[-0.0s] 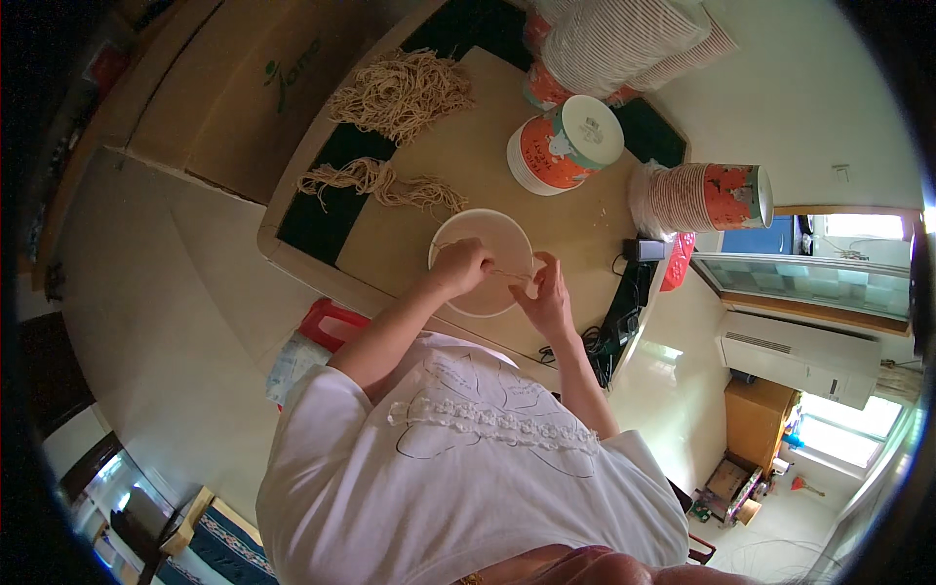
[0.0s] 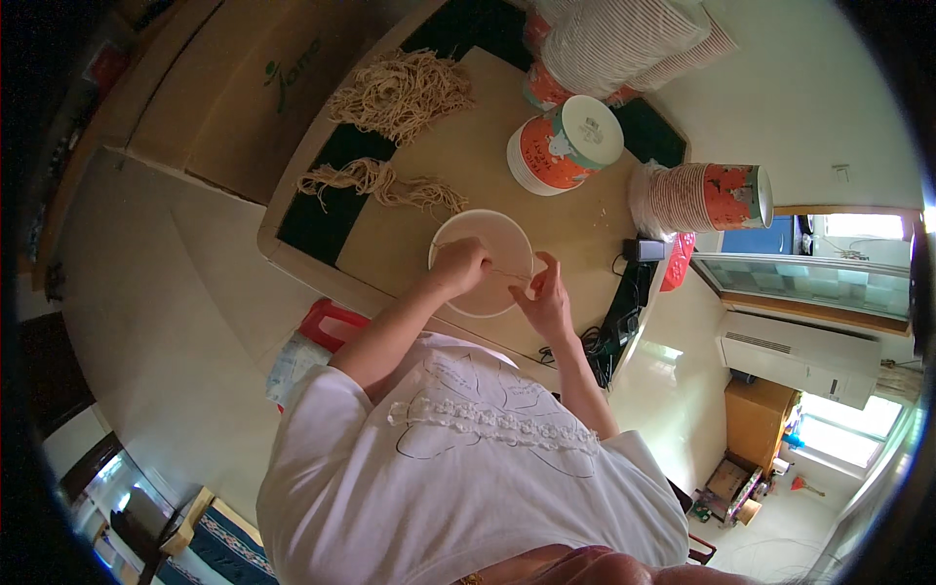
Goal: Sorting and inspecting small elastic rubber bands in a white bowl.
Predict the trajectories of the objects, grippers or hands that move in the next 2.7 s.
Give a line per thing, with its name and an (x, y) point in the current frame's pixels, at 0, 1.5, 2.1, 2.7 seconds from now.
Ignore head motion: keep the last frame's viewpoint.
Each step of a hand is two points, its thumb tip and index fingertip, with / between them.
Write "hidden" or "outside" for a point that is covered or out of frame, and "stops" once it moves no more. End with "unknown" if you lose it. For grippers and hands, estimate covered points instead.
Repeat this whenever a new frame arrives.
left hand: (488, 267)/(486, 263) (480, 272)/(472, 272) (488, 266)/(487, 264) (468, 245)/(465, 248)
right hand: (516, 287)/(536, 256) (519, 288)/(523, 262) (510, 276)/(513, 270) (516, 279)/(519, 272)

